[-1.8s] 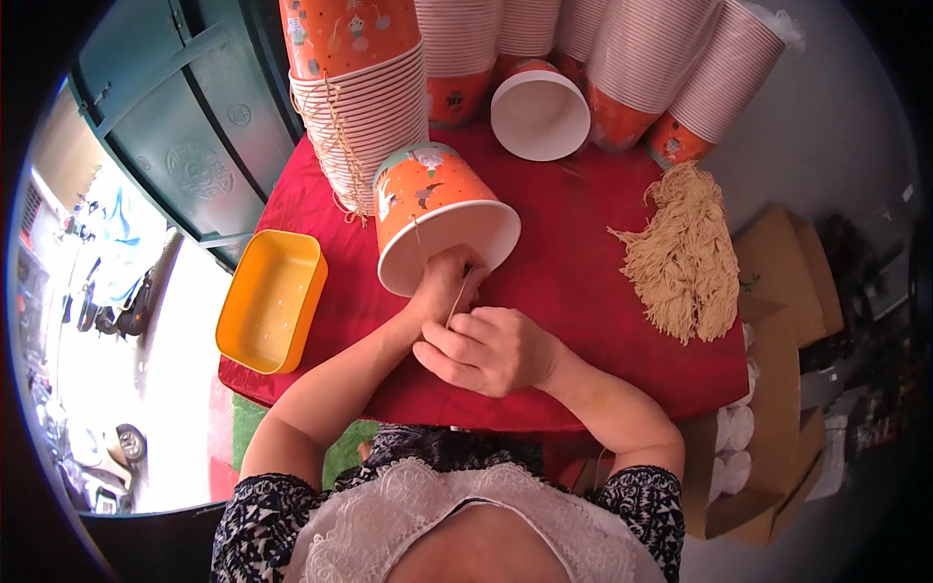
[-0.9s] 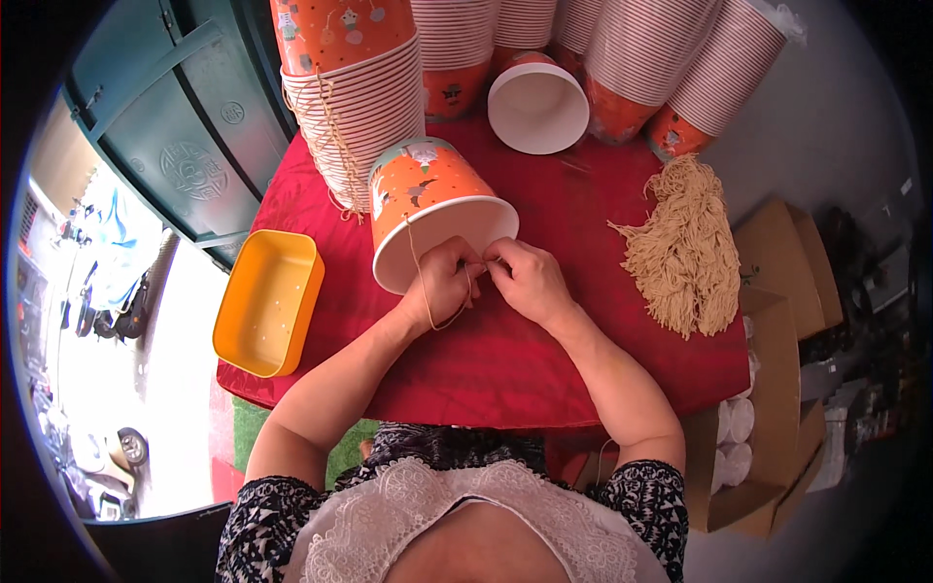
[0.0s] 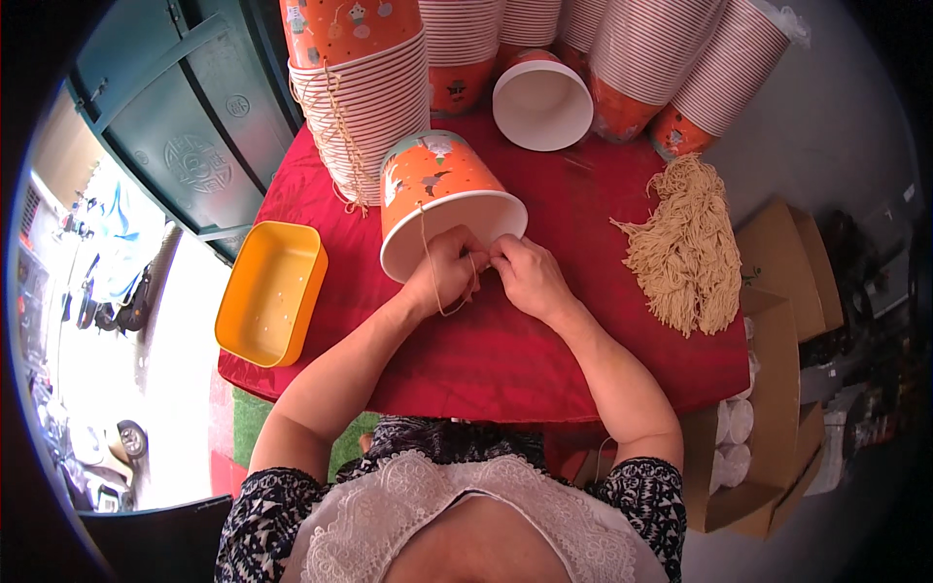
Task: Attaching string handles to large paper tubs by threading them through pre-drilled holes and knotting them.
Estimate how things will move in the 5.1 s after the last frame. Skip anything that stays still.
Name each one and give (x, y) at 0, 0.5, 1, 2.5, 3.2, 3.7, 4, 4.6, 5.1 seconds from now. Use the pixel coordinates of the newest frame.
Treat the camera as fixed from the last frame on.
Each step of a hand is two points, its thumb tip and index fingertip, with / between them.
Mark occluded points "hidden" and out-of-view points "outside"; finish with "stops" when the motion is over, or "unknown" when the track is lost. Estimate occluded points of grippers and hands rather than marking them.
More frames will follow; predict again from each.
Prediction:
tan string handle: (440, 308) (437, 307) (447, 299) (443, 315) (454, 307) (459, 297) (457, 292) (454, 287) (461, 287)
left hand: (485, 255)/(480, 260) (482, 258)/(477, 260) (474, 261)/(480, 255) (476, 267)/(467, 258) (468, 261)/(464, 258) (466, 255)/(460, 251) (466, 254)/(458, 247) (472, 251)/(472, 258) (477, 255)/(473, 255)
right hand: (498, 259)/(499, 254) (494, 256)/(492, 252) (496, 252)/(492, 246) (491, 263)/(484, 255) (493, 273)/(492, 265) (495, 277)/(501, 282) (498, 276)/(502, 282) (497, 271)/(497, 273) (499, 265)/(496, 264)

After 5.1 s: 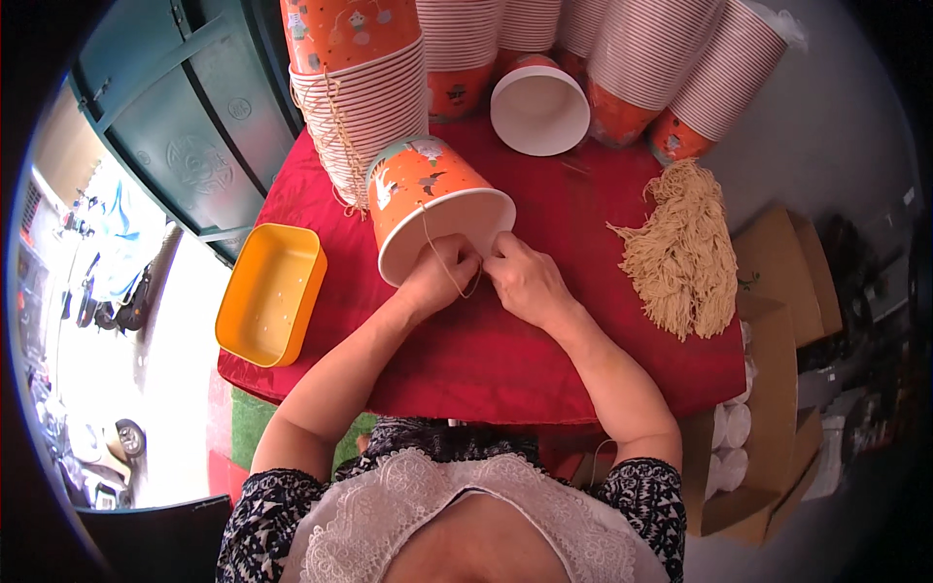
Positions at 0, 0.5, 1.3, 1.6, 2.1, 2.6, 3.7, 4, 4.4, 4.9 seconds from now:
left hand: (474, 259)/(471, 259) (476, 273)/(475, 266) (474, 261)/(470, 259) (468, 262)/(468, 262) (476, 261)/(474, 262) (473, 253)/(474, 261) (466, 250)/(469, 262) (455, 259)/(458, 256) (456, 270)/(456, 263) (458, 274)/(457, 270)
right hand: (496, 269)/(493, 268) (494, 267)/(492, 264) (494, 264)/(492, 258) (490, 263)/(492, 257) (490, 264)/(491, 253) (482, 265)/(486, 258) stops

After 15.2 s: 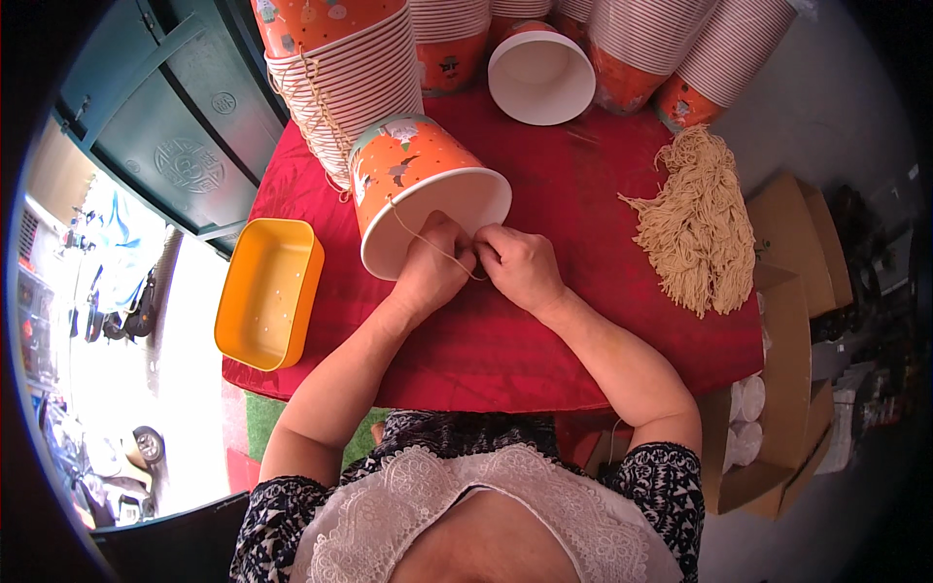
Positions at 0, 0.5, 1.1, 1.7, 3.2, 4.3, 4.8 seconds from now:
right hand: (482, 243)/(484, 242) (484, 248)/(482, 244) (483, 247)/(481, 244) (484, 243)/(481, 244) (496, 257)/(488, 255) stops

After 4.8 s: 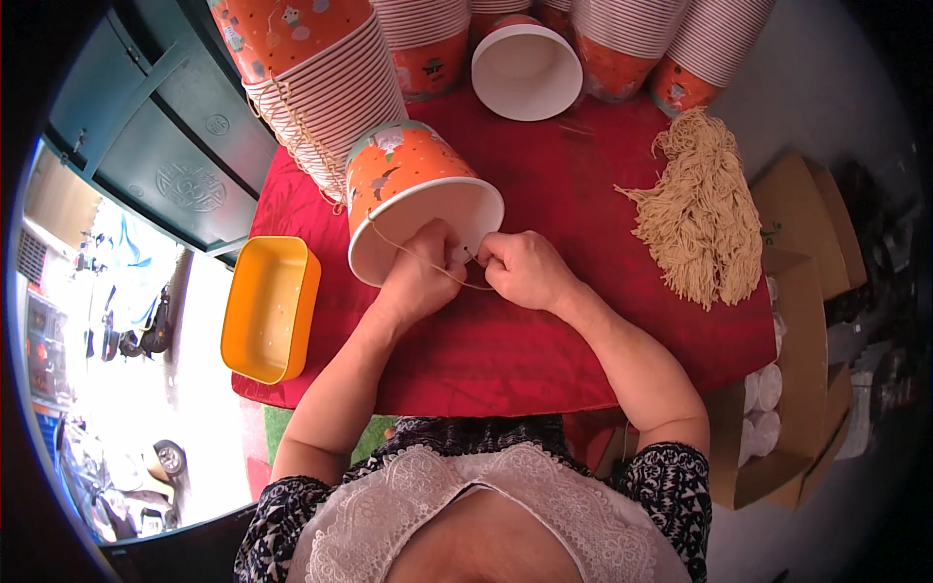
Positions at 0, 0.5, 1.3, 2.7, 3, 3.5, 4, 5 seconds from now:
orange patterned paper tub: (418, 200) (417, 201) (415, 200) (438, 224) (447, 247) (419, 236) (395, 216) (453, 248)
tan string handle: (448, 274) (446, 272) (451, 260) (489, 326) (483, 367) (491, 319) (466, 337) (498, 366)
left hand: (455, 257)/(447, 249) (459, 259)/(455, 259) (458, 257)/(453, 258) (363, 235)/(410, 211) (384, 250)/(420, 215) (382, 272)/(354, 230) (317, 254)/(347, 205) (357, 309)/(377, 233)
right hand: (494, 261)/(487, 260) (496, 261)/(487, 259) (510, 254)/(511, 257) (556, 294)/(543, 271) (498, 343)/(469, 315) (491, 322)/(499, 339) (559, 281)/(547, 267) (509, 249)/(513, 243)

